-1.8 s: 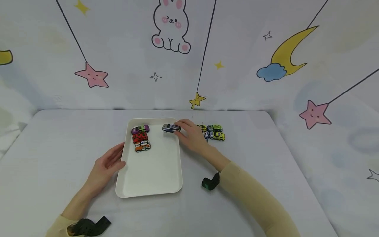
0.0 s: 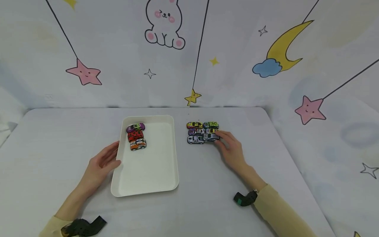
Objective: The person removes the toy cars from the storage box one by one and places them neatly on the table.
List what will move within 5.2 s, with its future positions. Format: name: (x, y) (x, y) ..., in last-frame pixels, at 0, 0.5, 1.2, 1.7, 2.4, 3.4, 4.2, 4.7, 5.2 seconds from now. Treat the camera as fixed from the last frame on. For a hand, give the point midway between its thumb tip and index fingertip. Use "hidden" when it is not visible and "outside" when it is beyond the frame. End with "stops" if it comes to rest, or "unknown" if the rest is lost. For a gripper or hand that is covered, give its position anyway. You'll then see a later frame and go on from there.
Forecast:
right hand: (216, 138) (220, 139) (220, 140) (221, 139) (222, 138) (160, 139) (141, 143) (143, 146) (147, 147)

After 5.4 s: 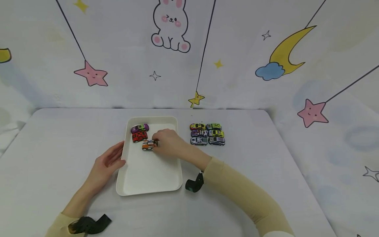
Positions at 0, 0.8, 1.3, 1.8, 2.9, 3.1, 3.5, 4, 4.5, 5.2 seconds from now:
orange and white toy car: (150, 145) (167, 137) (180, 136) (195, 133) (229, 125) stops
right hand: (153, 146) (171, 139) (184, 137) (200, 132) (234, 126) (236, 126) (235, 127) (234, 127) (235, 127) (226, 121)

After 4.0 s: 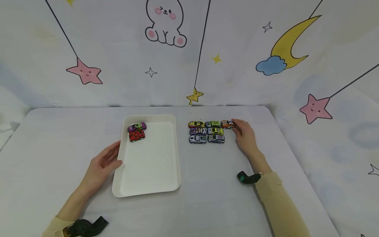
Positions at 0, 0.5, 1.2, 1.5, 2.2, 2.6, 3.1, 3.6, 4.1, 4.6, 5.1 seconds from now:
red toy car: (137, 136) (137, 136) (137, 136) (137, 136) (137, 136) (137, 136) (135, 137) (135, 137) (143, 138) (152, 134) (165, 129)
right hand: (234, 124) (235, 124) (225, 118) (208, 117) (153, 128) (141, 132) (141, 135) (139, 138) (146, 138) (155, 135) (168, 129)

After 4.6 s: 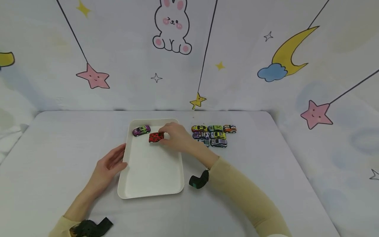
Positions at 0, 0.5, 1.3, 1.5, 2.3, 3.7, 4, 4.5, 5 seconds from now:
red toy car: (156, 137) (169, 132) (187, 133) (191, 134) (209, 134) (233, 136) stops
right hand: (159, 138) (172, 133) (192, 133) (196, 134) (214, 134) (239, 136) stops

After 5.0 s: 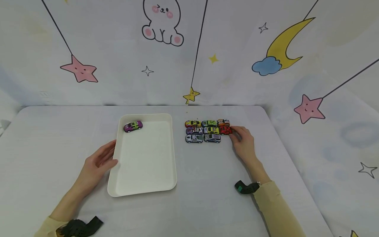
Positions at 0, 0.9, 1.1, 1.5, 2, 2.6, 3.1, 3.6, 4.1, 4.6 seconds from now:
purple and green toy car: (133, 126) (133, 126) (133, 126) (133, 126) (133, 126) (133, 126) (135, 127) (137, 129) (144, 129) (157, 125)
right hand: (232, 131) (233, 126) (222, 121) (190, 117) (153, 119) (137, 124) (138, 127) (140, 129) (148, 129) (162, 124)

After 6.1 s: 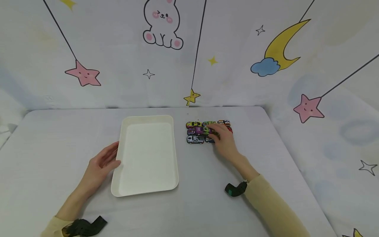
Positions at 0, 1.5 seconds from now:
purple and green toy car: (204, 130) (230, 139)
right hand: (209, 130) (236, 139)

